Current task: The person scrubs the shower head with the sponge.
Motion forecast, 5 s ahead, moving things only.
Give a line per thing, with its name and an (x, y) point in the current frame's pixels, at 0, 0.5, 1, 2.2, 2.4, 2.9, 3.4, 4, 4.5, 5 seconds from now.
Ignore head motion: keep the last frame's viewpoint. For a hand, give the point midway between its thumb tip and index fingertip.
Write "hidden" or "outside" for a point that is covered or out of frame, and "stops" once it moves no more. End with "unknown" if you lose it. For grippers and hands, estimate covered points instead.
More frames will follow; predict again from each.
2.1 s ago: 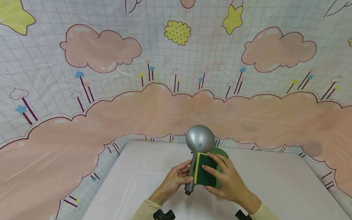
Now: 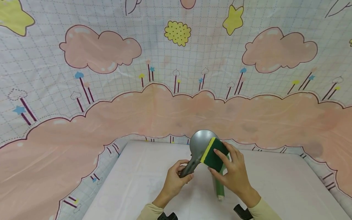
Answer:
green and yellow sponge: (215, 154) (213, 157) (217, 155) (215, 158) (215, 158) (218, 154) (218, 151) (216, 151) (217, 150) (216, 146)
left hand: (188, 168) (187, 168) (186, 170) (184, 172) stops
right hand: (208, 160) (206, 164) (212, 161) (209, 164) (209, 164) (212, 158) (213, 156) (209, 156) (210, 155) (211, 151)

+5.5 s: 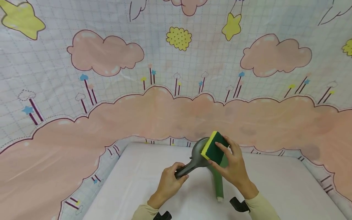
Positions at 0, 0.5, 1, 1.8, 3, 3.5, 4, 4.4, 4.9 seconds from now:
gray shower head: (198, 158) (198, 156) (199, 156) (198, 155) (197, 152) (196, 151) stops
green and yellow sponge: (215, 148) (212, 148) (214, 144) (209, 149) (208, 151) (208, 154) (212, 150) (211, 151) (206, 157)
left hand: (184, 172) (185, 171) (185, 171) (187, 169) (188, 168) (187, 165) (186, 164) stops
right hand: (209, 152) (208, 153) (209, 148) (204, 154) (203, 156) (202, 158) (207, 155) (205, 156) (199, 162)

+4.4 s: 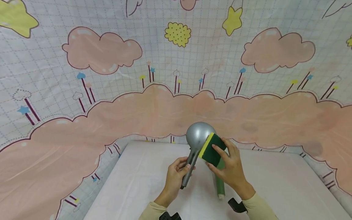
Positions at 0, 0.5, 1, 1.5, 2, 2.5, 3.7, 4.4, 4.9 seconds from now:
green and yellow sponge: (212, 150) (207, 155) (202, 163) (199, 169) (199, 169) (203, 164) (212, 157) stops
right hand: (206, 154) (200, 161) (196, 169) (193, 175) (193, 175) (197, 169) (206, 163) (209, 162) (209, 163)

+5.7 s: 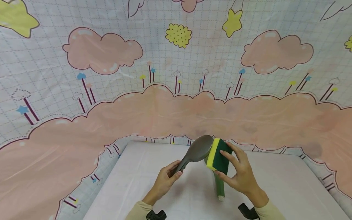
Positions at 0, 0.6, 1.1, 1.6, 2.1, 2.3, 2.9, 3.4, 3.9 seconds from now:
gray shower head: (194, 155) (194, 157) (193, 153) (187, 151) (185, 152) (184, 153) (183, 159) (183, 162) (183, 162)
green and yellow sponge: (219, 156) (222, 155) (221, 155) (228, 155) (236, 158) (238, 160) (242, 168) (242, 172) (241, 175)
right hand: (215, 161) (219, 158) (216, 159) (223, 160) (231, 161) (233, 162) (235, 169) (235, 172) (235, 176)

